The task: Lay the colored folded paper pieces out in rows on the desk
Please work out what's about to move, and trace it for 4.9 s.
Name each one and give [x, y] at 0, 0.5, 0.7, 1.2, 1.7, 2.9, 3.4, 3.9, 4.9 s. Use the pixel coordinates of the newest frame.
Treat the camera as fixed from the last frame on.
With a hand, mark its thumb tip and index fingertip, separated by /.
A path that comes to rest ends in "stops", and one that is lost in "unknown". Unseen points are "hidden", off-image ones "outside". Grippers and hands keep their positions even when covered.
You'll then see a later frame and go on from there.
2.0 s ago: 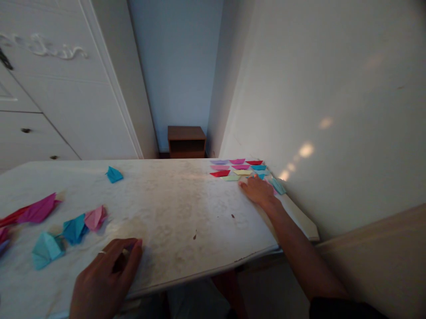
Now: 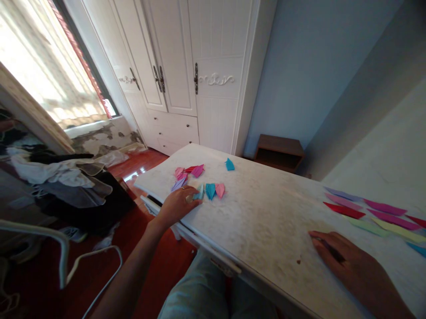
light blue folded paper: [198, 192] [193, 188] [201, 190] [323, 205] outside outside outside outside outside
left hand: [201, 201]/[200, 194] [187, 195]/[186, 196] [194, 198]/[193, 201] [314, 214]/[305, 217] [422, 258]/[421, 260] outside outside outside outside
right hand: [314, 243]/[309, 236] [313, 243]/[310, 235] [314, 242]/[310, 234] [319, 257]/[306, 249] [358, 305]/[344, 292] [398, 316]/[374, 305] [393, 310]/[371, 303] [385, 310]/[368, 300] [387, 308]/[371, 303]

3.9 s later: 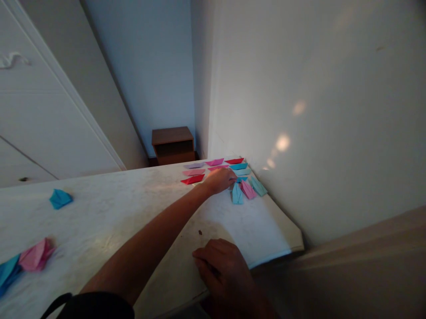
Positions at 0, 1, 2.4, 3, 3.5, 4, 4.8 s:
light pink folded paper: [37, 256] [37, 256] [37, 256] [44, 259] [43, 265] [62, 249] [196, 208]
left hand: [234, 181]/[235, 182] [238, 201]/[238, 196] [75, 302]/outside [56, 309]/[72, 314] [51, 306]/[68, 313] [40, 306]/[62, 311] [38, 306]/[70, 294]
right hand: [197, 261]/[191, 263] [197, 260]/[192, 264] [143, 256]/[152, 247] [59, 253]/[34, 257] [61, 256]/[38, 261] [65, 255]/[64, 245] [192, 219]/[199, 203]

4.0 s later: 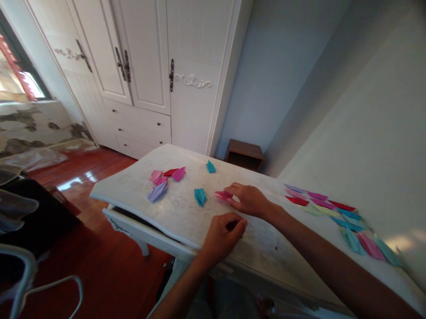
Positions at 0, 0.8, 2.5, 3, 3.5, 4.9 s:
light pink folded paper: [224, 196] [320, 225] [331, 227] stops
right hand: [230, 200]/[225, 194] [322, 232]/[326, 223] [338, 245]/[347, 238] [346, 247]/[350, 241] [359, 247]/[364, 237] [287, 244]/[282, 246]

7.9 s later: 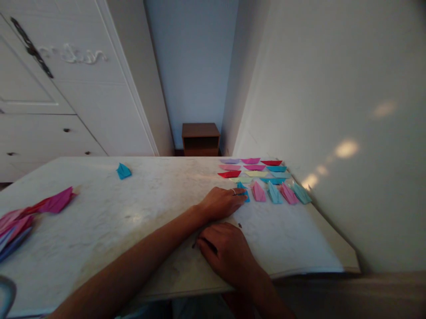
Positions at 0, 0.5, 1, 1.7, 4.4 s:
left hand: [242, 204]/[246, 200] [220, 208]/[227, 200] [124, 245]/[138, 238] [60, 244]/[86, 242] [102, 235]/[105, 231]
right hand: [199, 243]/[201, 247] [201, 240]/[202, 245] [200, 241]/[204, 244] [121, 185]/[131, 171] [288, 222]/[284, 213]

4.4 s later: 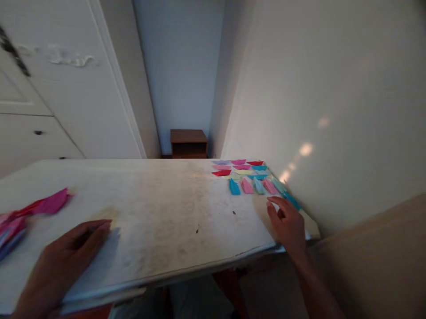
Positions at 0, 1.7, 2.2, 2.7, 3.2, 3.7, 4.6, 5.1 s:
lavender folded paper: [10, 244] outside outside outside [192, 205] [279, 202] [277, 210] [283, 209]
long deep pink folded paper: [11, 229] [19, 250] outside stops
left hand: [109, 230]/[108, 228] outside outside outside [192, 220]/[182, 206] [287, 213]/[277, 204] [271, 212]/[278, 212] [284, 222]/[277, 208]

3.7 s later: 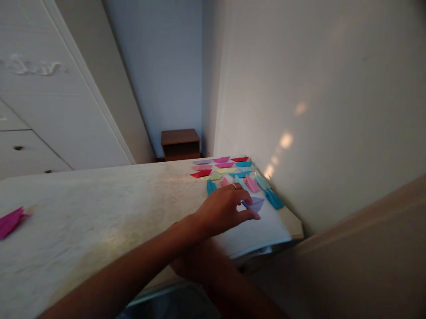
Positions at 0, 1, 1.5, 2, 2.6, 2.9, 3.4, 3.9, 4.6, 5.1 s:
lavender folded paper: [254, 205] [259, 211] [265, 210] [263, 206] [266, 209] hidden hidden hidden [262, 206] [262, 206]
left hand: [258, 218]/[249, 208] [250, 215]/[259, 213] [263, 224]/[258, 209] [256, 218]/[259, 203] [265, 229]/[265, 212] [270, 223]/[270, 206] [287, 234]/[280, 208] [283, 234]/[276, 212] [172, 224]/[180, 219] [60, 270]/[74, 272]
right hand: [170, 252]/[163, 236] [165, 247]/[156, 230] unknown

